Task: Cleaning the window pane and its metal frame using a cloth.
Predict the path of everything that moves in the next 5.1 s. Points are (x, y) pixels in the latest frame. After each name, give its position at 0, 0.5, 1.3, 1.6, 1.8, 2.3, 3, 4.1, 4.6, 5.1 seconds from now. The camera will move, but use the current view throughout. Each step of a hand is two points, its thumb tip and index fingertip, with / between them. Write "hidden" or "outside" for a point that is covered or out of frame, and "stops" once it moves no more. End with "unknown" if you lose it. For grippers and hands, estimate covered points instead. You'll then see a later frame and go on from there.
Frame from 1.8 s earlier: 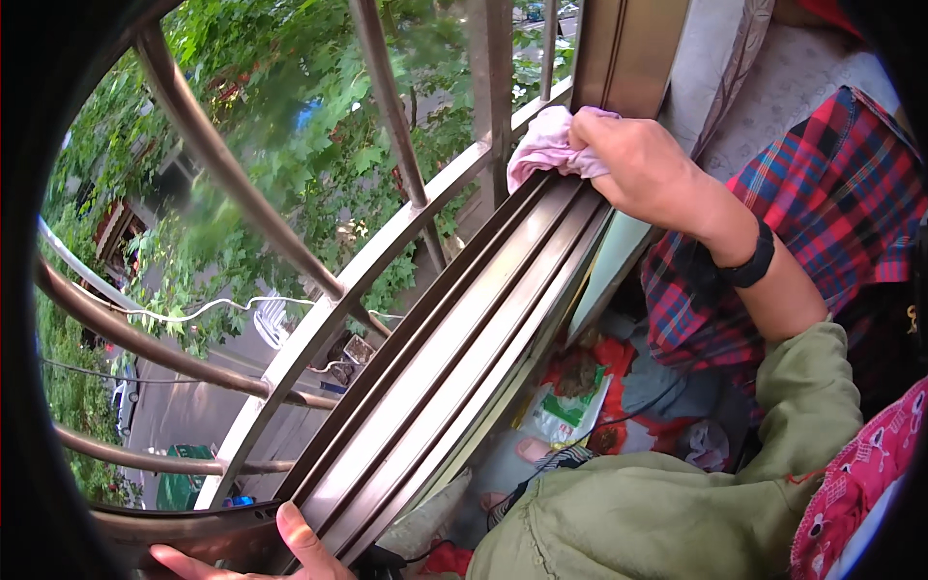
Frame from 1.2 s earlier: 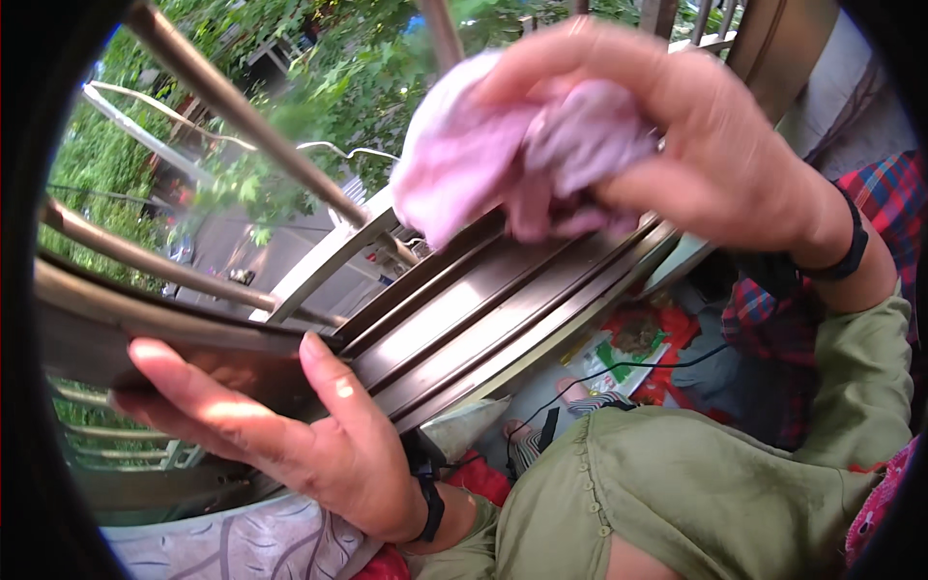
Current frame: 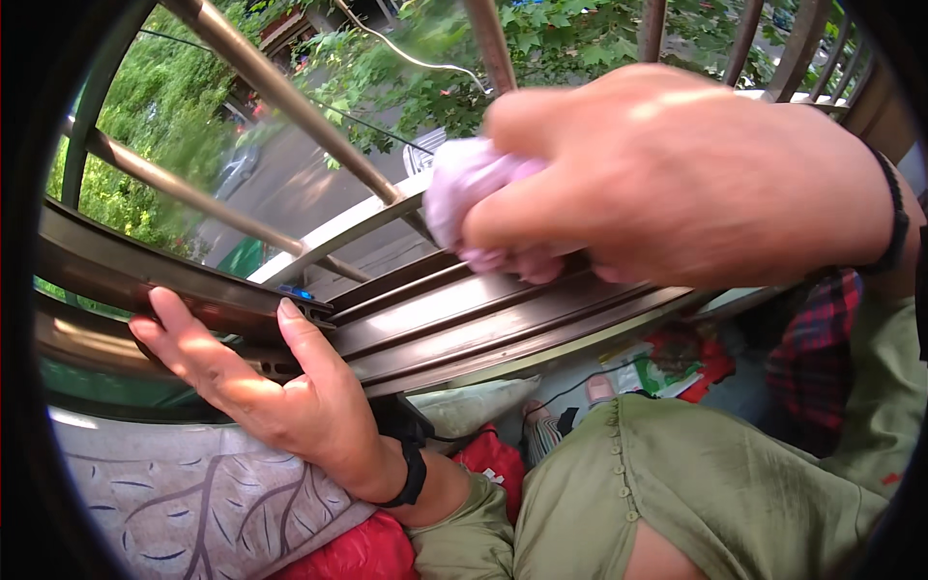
pink cleaning cloth: (471, 196) (290, 299) (500, 217) (516, 229) (529, 225) (483, 170) (271, 333) (606, 250) (213, 154) (200, 141)
sliding window sash with bronze metal frame: (160, 275) (160, 275) (173, 274) (173, 301) (176, 302) (159, 265) (124, 298) (141, 332) hidden hidden
left hand: (276, 304)/(168, 279) (255, 402)/(167, 457) (271, 267)/(116, 365) (250, 285)/(126, 383) (249, 280)/(124, 371) (241, 259)/(117, 338) (214, 326)/(145, 395) (241, 328)/(175, 379) (245, 344)/(186, 383) (247, 326)/(185, 358)
right hand: (584, 240)/(541, 230) (367, 350)/(373, 322) (584, 240)/(566, 216) (587, 250)/(564, 230) (589, 250)/(563, 233) (561, 188)/(524, 172) (333, 354)/(320, 342) (665, 268)/(648, 279) (355, 188)/(295, 171) (199, 162)/(189, 175)

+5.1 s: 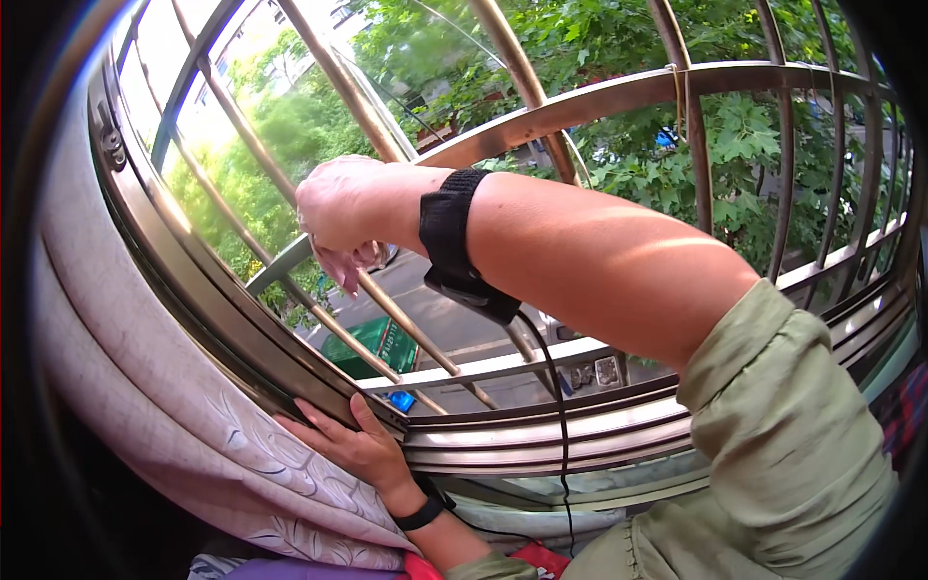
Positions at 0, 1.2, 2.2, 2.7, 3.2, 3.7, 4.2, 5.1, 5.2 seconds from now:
pink cleaning cloth: (342, 261) (393, 235) (177, 75) (189, 79) (170, 132) (160, 172) (152, 174) hidden hidden
left hand: (354, 398)/(298, 399) (346, 413)/(292, 416) (360, 421)/(303, 427) (357, 422)/(301, 428) (355, 423)/(301, 429) (365, 427)/(308, 432) (364, 425)/(309, 432) (356, 448)/(311, 446) (358, 432)/(315, 424)
right hand: (340, 276)/(331, 281) (435, 285)/(441, 267) (167, 117)/(190, 93) (181, 80)/(202, 77) (156, 102)/(161, 101) (151, 178)/(160, 164) (150, 164)/(155, 169) (132, 237)/(127, 228) (170, 183)/(157, 179)

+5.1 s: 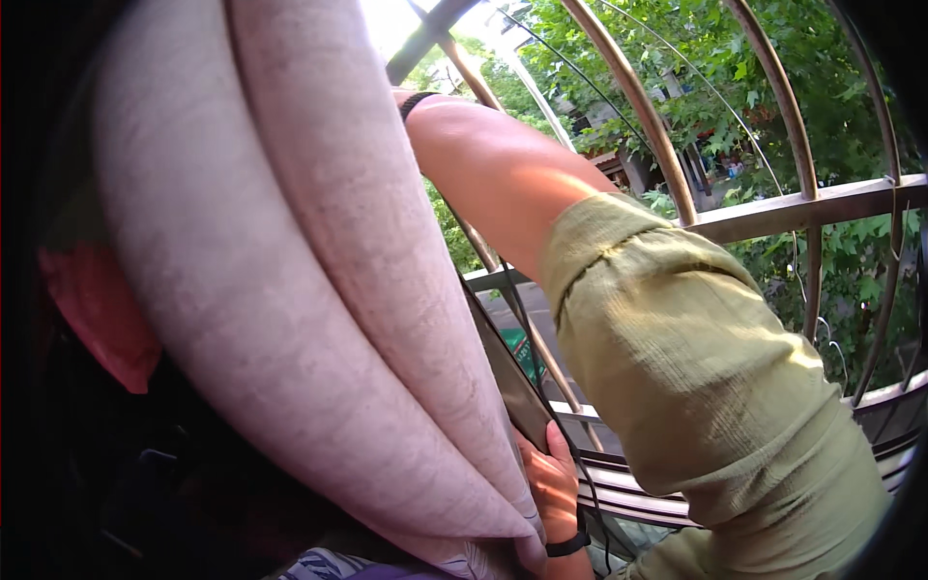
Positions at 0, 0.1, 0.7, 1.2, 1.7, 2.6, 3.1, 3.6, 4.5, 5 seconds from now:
pink cleaning cloth: hidden hidden hidden (464, 143) (517, 83) (559, 216) (580, 125) (483, 64) (508, 267) (512, 265)
left hand: (541, 435)/(503, 416) (556, 422)/(525, 399) (553, 424)/(524, 398) (569, 421)/(515, 402) (567, 409)/(517, 393) stops
right hand: (357, 122)/(352, 112) (418, 90)/(403, 80) (386, 80)/(394, 82) (420, 121)/(434, 124) (530, 28)/(549, 29) (522, 120)/(535, 120) (583, 108)/(573, 112) (437, 115)/(461, 84) (508, 207)/(504, 189) (510, 259)/(498, 234)

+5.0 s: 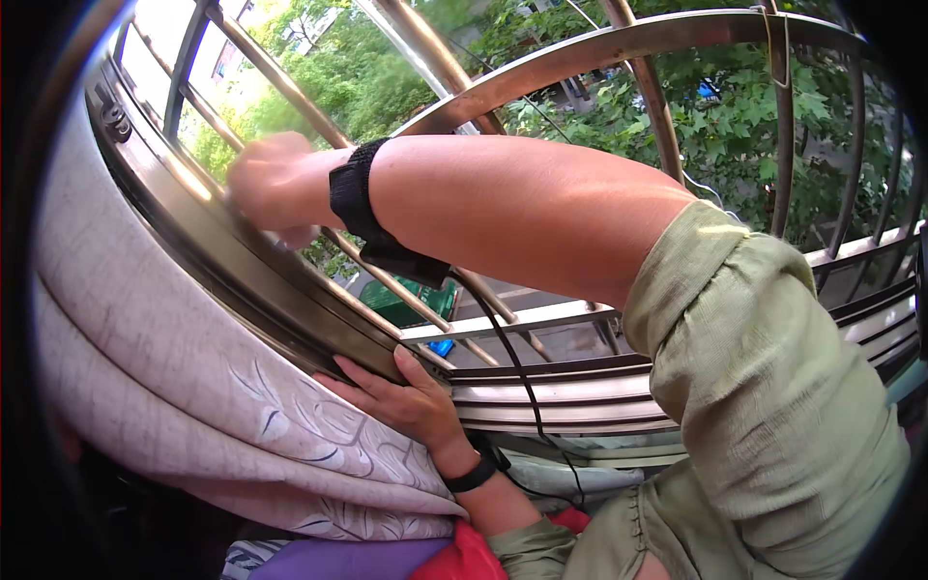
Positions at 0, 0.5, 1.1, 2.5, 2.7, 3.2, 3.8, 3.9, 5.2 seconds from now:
pink cleaning cloth: (290, 232) (312, 198) (330, 173) (272, 208) (272, 210) (306, 178) (281, 176) (281, 163) (597, 32)
right hand: (285, 228)/(268, 210) (236, 242)/(243, 237) (255, 223)/(254, 221) (309, 244)/(300, 228) (328, 235)/(307, 221) (317, 221)/(315, 214) (329, 249)/(316, 222) (331, 243)/(317, 212) (646, 114)/(643, 95)

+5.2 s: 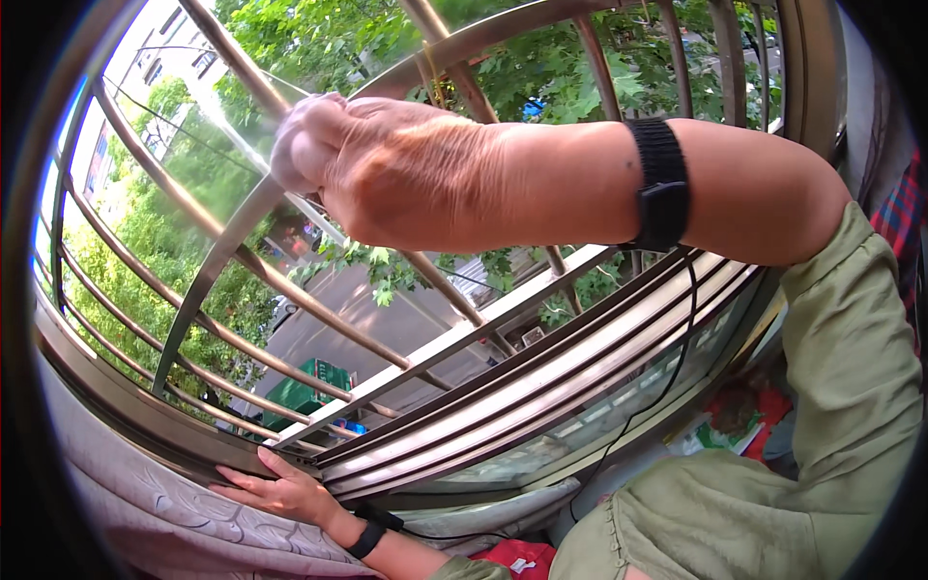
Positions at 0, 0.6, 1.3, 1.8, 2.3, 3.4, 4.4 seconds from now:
pink cleaning cloth: (294, 151) (163, 106) (238, 81) (203, 168) (259, 136) outside (400, 61)
right hand: (351, 202)/(348, 185) (161, 47)/(168, 28) (251, 140)/(270, 76) (208, 228)/(225, 206) (211, 267)/(230, 244) unknown

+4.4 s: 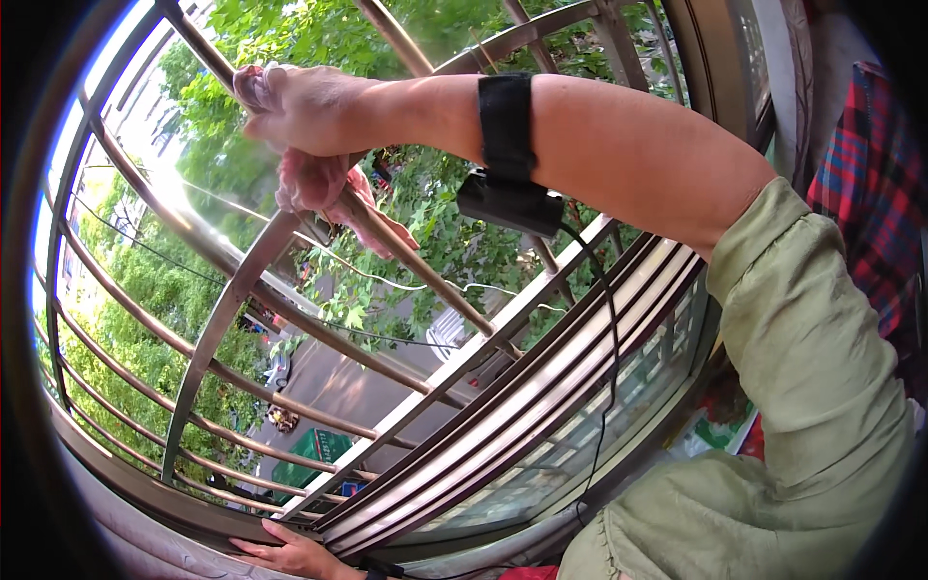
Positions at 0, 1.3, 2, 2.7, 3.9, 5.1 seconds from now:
pink cleaning cloth: (307, 174) (357, 32) (364, 127) (507, 252) (524, 305) (447, 388)
right hand: (251, 135)/(275, 113) outside (384, 125)/(359, 89) (553, 268)/(541, 272) (518, 288)/(513, 285) (466, 379)/(451, 377)

